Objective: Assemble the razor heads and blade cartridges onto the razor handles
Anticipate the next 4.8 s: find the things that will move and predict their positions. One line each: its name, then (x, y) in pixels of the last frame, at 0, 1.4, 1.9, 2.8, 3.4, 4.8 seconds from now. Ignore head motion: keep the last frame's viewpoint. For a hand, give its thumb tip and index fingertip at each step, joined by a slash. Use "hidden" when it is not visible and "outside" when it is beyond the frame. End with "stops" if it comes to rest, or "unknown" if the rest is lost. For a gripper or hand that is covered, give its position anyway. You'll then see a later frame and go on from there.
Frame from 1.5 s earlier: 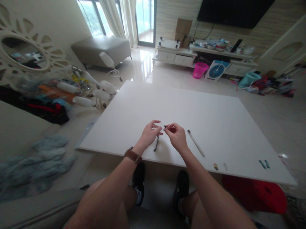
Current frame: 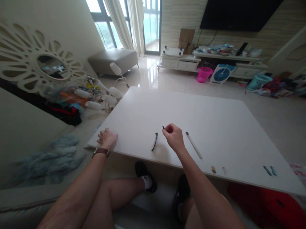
black razor handle: (155, 142) (172, 130) (171, 120) (167, 120) (172, 125) (172, 123)
black and green blade cartridge: (164, 128) (183, 122) (178, 121) (174, 123) (178, 123) (178, 122)
left hand: (116, 133)/(108, 129) (177, 131)/(173, 127) (177, 124)/(176, 123) (169, 120)/(172, 123) (173, 125)/(175, 130) (174, 123)/(176, 129)
right hand: (164, 130)/(166, 132) (186, 124)/(187, 123) (181, 122)/(183, 121) (175, 122)/(177, 123) (180, 124)/(182, 124) (181, 122)/(183, 122)

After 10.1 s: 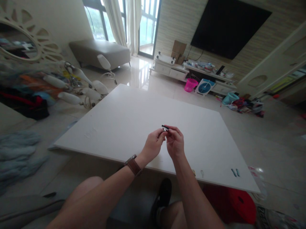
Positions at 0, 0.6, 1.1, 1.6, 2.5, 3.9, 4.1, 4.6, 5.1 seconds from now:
black razor handle: (164, 132) (163, 132) (166, 134) (166, 135) (165, 133) (164, 145) stops
black and green blade cartridge: (165, 127) (165, 128) (167, 129) (168, 129) (167, 127) (170, 133) (171, 135) (169, 135) (169, 136)
left hand: (167, 132)/(165, 140) (166, 132)/(164, 140) (169, 136)/(166, 143) (170, 136)/(166, 143) (170, 133)/(165, 139) (168, 136)/(171, 146) (171, 138)/(170, 151) (169, 139)/(169, 152) (169, 141)/(169, 153)
right hand: (169, 130)/(169, 127) (168, 133)/(168, 128) (170, 134)/(170, 129) (170, 135)/(171, 130) (172, 129)/(169, 127) (179, 131)/(165, 132) (177, 130)/(164, 132) (175, 129)/(163, 132) (175, 130)/(163, 132)

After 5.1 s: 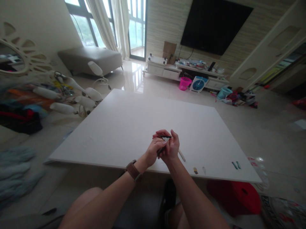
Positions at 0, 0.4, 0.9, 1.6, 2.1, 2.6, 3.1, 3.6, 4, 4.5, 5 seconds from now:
black razor handle: (162, 148) (162, 148) (162, 146) (163, 146) (163, 144) (163, 144) (164, 145) (158, 134) (157, 134) (164, 141) (164, 138)
black and green blade cartridge: (166, 137) (166, 136) (167, 136) (167, 135) (167, 136) (167, 136) (167, 137) (158, 127) (161, 127) (161, 132) (162, 132)
left hand: (167, 142)/(168, 154) (166, 142)/(168, 154) (167, 143)/(168, 153) (167, 145)/(168, 153) (171, 150)/(170, 153) (173, 150)/(169, 154) (171, 151)/(171, 154) (162, 137)/(163, 139) (160, 137)/(164, 136) (158, 129)/(155, 131) (161, 132)/(158, 134)
right hand: (171, 130)/(160, 134) (172, 130)/(160, 134) (171, 130)/(160, 134) (171, 130)/(160, 134) (171, 129)/(161, 134) (171, 129)/(161, 134) (171, 130)/(161, 134) (170, 130)/(163, 129) (159, 132)/(159, 130) (162, 135)/(160, 131) (165, 137)/(161, 131)

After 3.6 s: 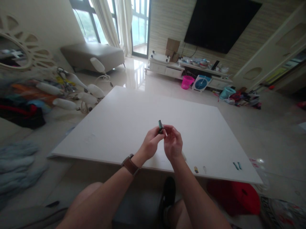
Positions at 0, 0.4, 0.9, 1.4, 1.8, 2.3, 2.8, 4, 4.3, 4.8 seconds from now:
black razor handle: (160, 132) (160, 132) (166, 139) stops
black and green blade cartridge: (160, 125) (163, 126) (163, 131) (164, 130) (165, 131) (165, 133) stops
left hand: (165, 135)/(165, 137) (162, 135)/(166, 134) (161, 127)/(157, 129) (164, 130)/(161, 132) (163, 130)/(161, 132) (164, 133)/(161, 135) stops
right hand: (173, 128)/(165, 127) (162, 130)/(161, 128) (165, 133)/(162, 129) (167, 135)/(164, 129) (168, 135)/(164, 129) (168, 136)/(163, 130) stops

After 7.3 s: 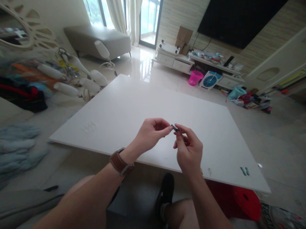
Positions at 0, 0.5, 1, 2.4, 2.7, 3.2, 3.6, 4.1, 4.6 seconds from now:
black razor handle: (178, 132) (178, 132) (178, 132) (187, 149) (188, 149) (187, 152) (188, 150) (190, 145) (179, 139)
black and green blade cartridge: (175, 128) (175, 128) (175, 128) (203, 135) (209, 141) (209, 141) (210, 140) (205, 140) (181, 129)
left hand: (175, 128)/(171, 130) (175, 128)/(172, 130) (175, 128)/(173, 130) (184, 140)/(179, 144) (186, 151)/(177, 151) (189, 155)/(178, 154) (187, 150)/(181, 150) (184, 134)/(179, 136) (171, 129)/(169, 132)
right hand: (177, 132)/(174, 126) (177, 132)/(175, 126) (177, 131)/(175, 125) (184, 137)/(181, 137) (188, 149)/(181, 145) (187, 145)/(179, 148) (187, 150)/(183, 145) (179, 135)/(180, 135) (171, 128)/(171, 131)

